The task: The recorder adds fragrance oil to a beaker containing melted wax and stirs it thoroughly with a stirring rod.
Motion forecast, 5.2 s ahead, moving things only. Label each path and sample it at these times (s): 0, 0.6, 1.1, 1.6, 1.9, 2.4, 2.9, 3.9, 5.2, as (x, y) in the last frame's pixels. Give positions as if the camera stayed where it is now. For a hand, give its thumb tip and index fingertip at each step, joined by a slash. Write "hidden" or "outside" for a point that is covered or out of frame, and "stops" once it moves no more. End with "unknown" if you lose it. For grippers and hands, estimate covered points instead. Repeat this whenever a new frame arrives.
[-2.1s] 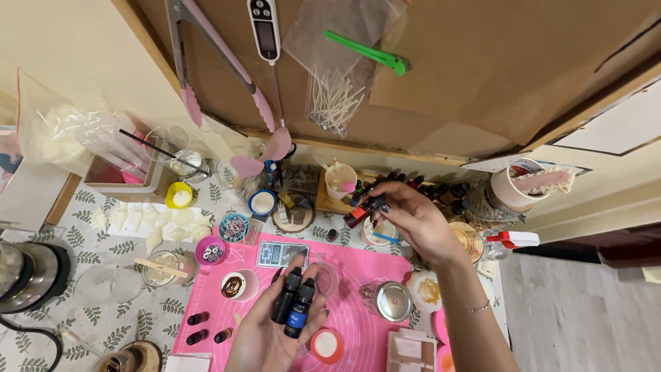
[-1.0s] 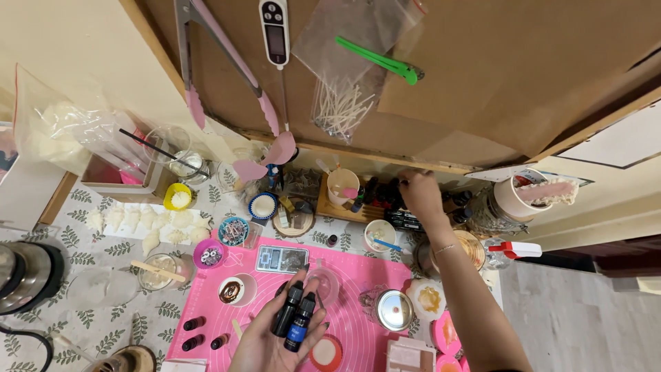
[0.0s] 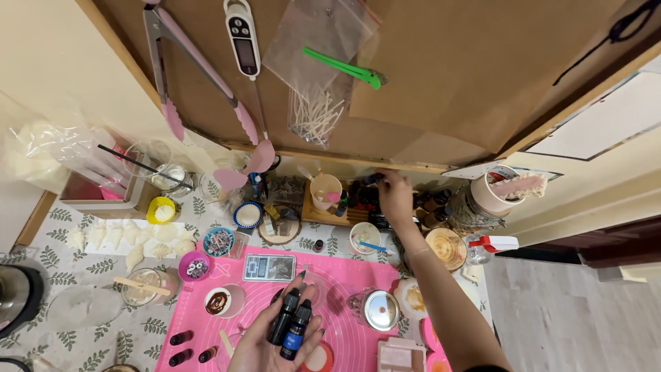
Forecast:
pair of dark dropper bottles, one with a blue label: (290, 323) (283, 327) stops
left hand: (274, 298)/(297, 279) (267, 306)/(289, 284) (266, 305)/(287, 283) (268, 305)/(290, 284) (266, 306)/(287, 284) (265, 306)/(286, 284) (267, 303)/(289, 282) (262, 308)/(282, 285) (265, 304)/(286, 282)
right hand: (381, 182)/(379, 171) (381, 192)/(377, 183) (401, 186)/(396, 178) (383, 190)/(381, 180) (379, 188)/(382, 182) (365, 191)/(374, 189) (393, 187)/(387, 184) (399, 189)/(401, 183) (400, 199)/(403, 193)

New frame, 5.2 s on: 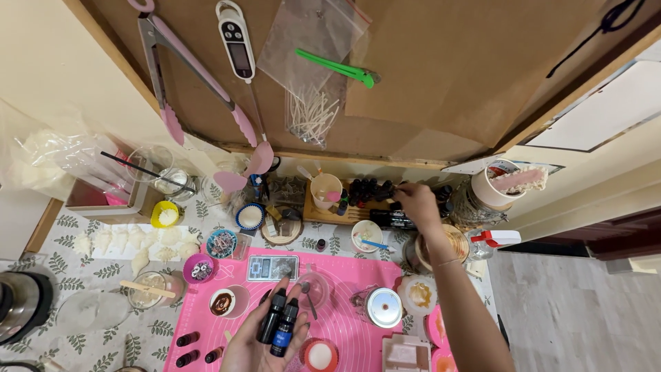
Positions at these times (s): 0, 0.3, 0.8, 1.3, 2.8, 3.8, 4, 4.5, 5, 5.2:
dark bottle with an indigo label: hidden hidden hidden hidden hidden hidden (403, 187) (394, 187) (386, 196) hidden
right hand: (396, 192)/(399, 187) (386, 195)/(387, 189) (412, 200)/(404, 183) (387, 193)/(385, 185) (389, 175)/(391, 181) (405, 203)/(410, 203) (413, 194)/(402, 193) (408, 195)/(409, 192) (387, 200)/(394, 194) (366, 201)/(374, 195)

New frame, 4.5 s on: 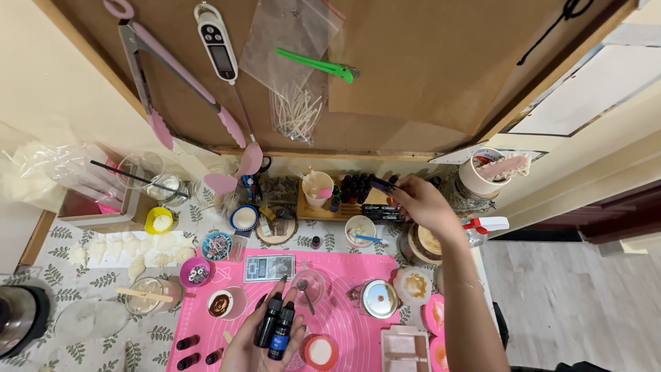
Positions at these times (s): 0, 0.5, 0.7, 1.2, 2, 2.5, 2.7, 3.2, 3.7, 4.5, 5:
pair of dark dropper bottles, one with a blue label: (276, 325) (270, 326) (272, 325) (270, 326) (258, 284) (258, 263) (257, 265) (263, 268) (272, 276) (262, 279) (263, 280)
dark bottle with a green label: (335, 203) (335, 203) (335, 203) (335, 203) (335, 203) (335, 203) (335, 203) (338, 196) (386, 191) hidden hidden
left hand: (261, 308)/(279, 286) (255, 307)/(274, 286) (256, 306)/(276, 286) (256, 306)/(275, 285) (238, 269)/(257, 247) (239, 249)/(257, 226) (240, 250)/(257, 229) (249, 254)/(262, 232) (263, 261)/(273, 238) (256, 260)/(271, 244) (256, 263)/(272, 250)
right hand: (397, 193)/(399, 190) (379, 200)/(385, 194) (358, 202)/(366, 195) (344, 199)/(348, 197) (380, 187)/(386, 187) (380, 190)/(381, 194) (376, 186)/(378, 187) (338, 201)/(336, 190) (385, 190)/(388, 185) (406, 192)/(411, 191) (397, 187)/(400, 180)

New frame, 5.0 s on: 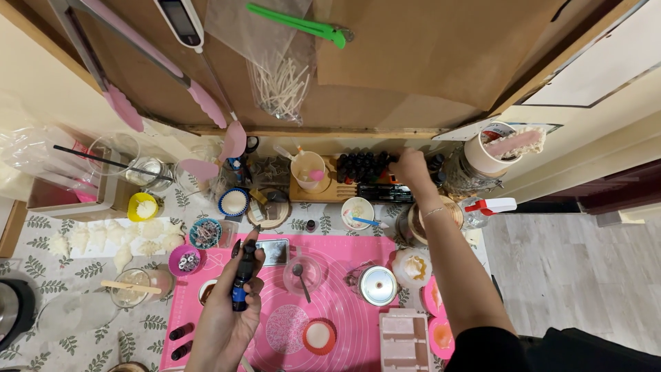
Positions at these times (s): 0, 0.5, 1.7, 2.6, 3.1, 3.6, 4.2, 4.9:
pair of dark dropper bottles, one with a blue label: (244, 275) (241, 278) (234, 281) (226, 287) (215, 311) outside outside outside
left hand: (235, 256)/(253, 240) (231, 259)/(250, 239) (222, 263)/(242, 242) (215, 269)/(235, 250) (185, 297)/(213, 270) outside outside outside
right hand: (392, 162)/(395, 155) (403, 174)/(401, 172) (431, 156)/(422, 156) (397, 167)/(395, 159) (324, 259)/(319, 245) outside outside outside/(138, 371)

